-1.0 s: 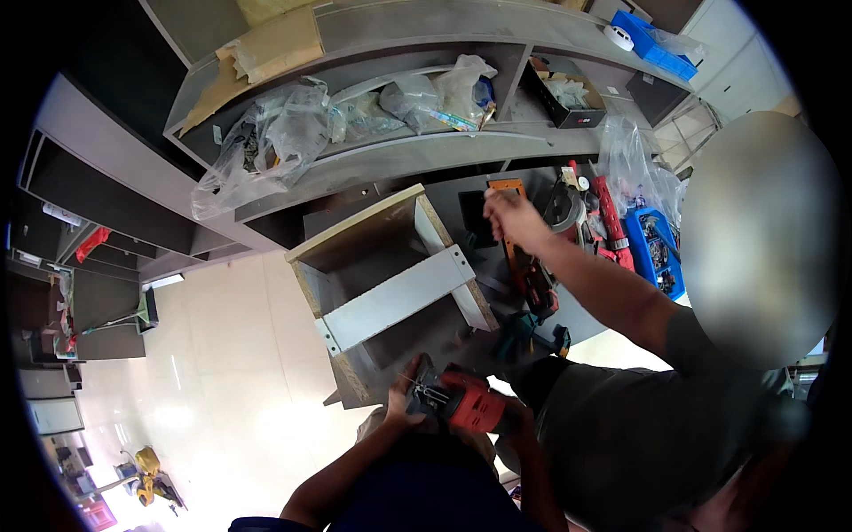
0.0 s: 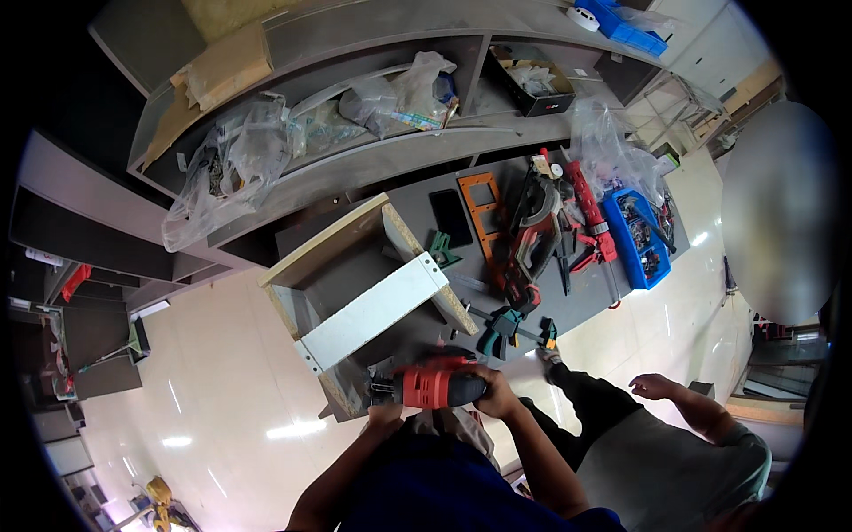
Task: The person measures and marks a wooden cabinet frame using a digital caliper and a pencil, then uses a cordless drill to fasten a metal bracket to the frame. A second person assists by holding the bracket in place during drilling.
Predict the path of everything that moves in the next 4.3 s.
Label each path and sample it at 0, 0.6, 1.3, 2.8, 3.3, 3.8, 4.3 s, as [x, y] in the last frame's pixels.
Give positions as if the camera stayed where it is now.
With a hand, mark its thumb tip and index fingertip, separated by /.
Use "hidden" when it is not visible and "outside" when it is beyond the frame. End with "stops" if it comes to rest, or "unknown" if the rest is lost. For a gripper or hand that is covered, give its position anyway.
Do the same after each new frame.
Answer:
red and black cordless nail gun: [429, 386] [446, 384] [503, 391] [567, 273] [557, 271] stops
left hand: [402, 408]/[405, 385] [421, 400]/[421, 387] [467, 396]/[468, 384] [437, 458]/[431, 453] [463, 355]/[457, 348] [452, 303]/[445, 298] [453, 409]/[445, 405]
right hand: [468, 395]/[459, 374] [482, 395]/[475, 374] [545, 433]/[546, 415] [590, 287]/[585, 286] [584, 281]/[575, 288] [579, 295]/[569, 299] [611, 306]/[605, 306]

